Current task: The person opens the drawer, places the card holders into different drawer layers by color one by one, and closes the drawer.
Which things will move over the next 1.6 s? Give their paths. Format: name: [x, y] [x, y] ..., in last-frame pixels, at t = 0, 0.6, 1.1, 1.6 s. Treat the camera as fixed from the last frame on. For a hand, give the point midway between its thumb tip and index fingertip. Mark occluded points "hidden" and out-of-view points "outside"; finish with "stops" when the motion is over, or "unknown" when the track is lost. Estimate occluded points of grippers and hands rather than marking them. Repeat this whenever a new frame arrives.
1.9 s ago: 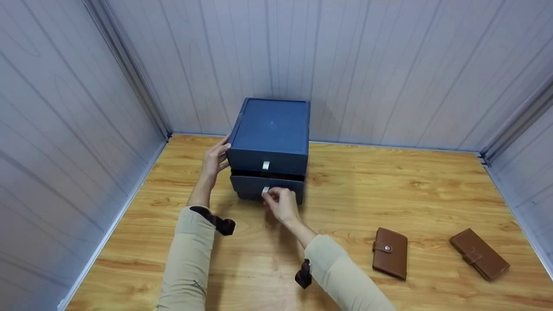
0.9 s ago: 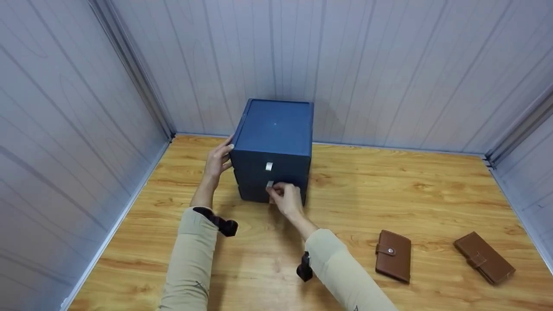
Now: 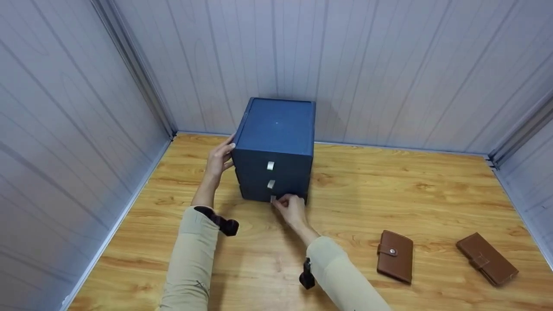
right hand: [272, 201] [269, 202] [268, 203] [266, 211]

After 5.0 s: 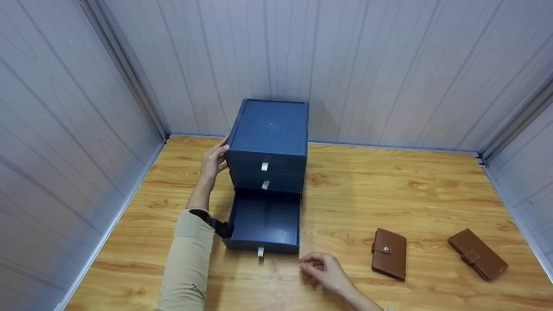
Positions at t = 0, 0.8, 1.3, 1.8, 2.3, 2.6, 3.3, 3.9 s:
brown card holder with metal snap: [389, 254] [389, 254] [389, 254] [389, 254] [389, 251] [388, 251] [388, 252] [373, 248]
right hand: [298, 263] [354, 248] [387, 240] [396, 246] [388, 246] [387, 248] [388, 249] [373, 242]

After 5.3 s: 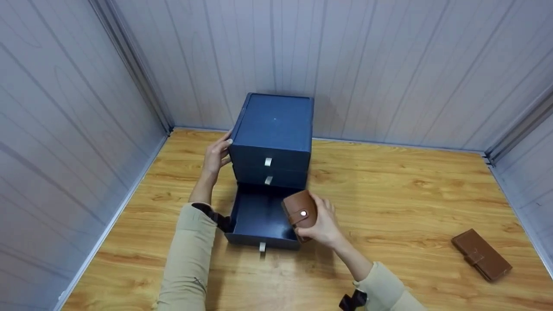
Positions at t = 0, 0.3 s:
brown card holder with metal snap: [301, 213] [285, 209]
right hand: [301, 209] [285, 204]

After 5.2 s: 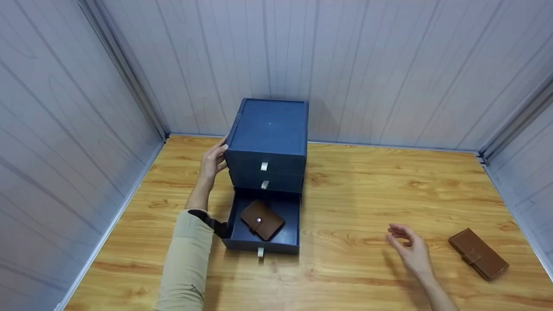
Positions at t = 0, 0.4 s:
right hand: [386, 229] [412, 230]

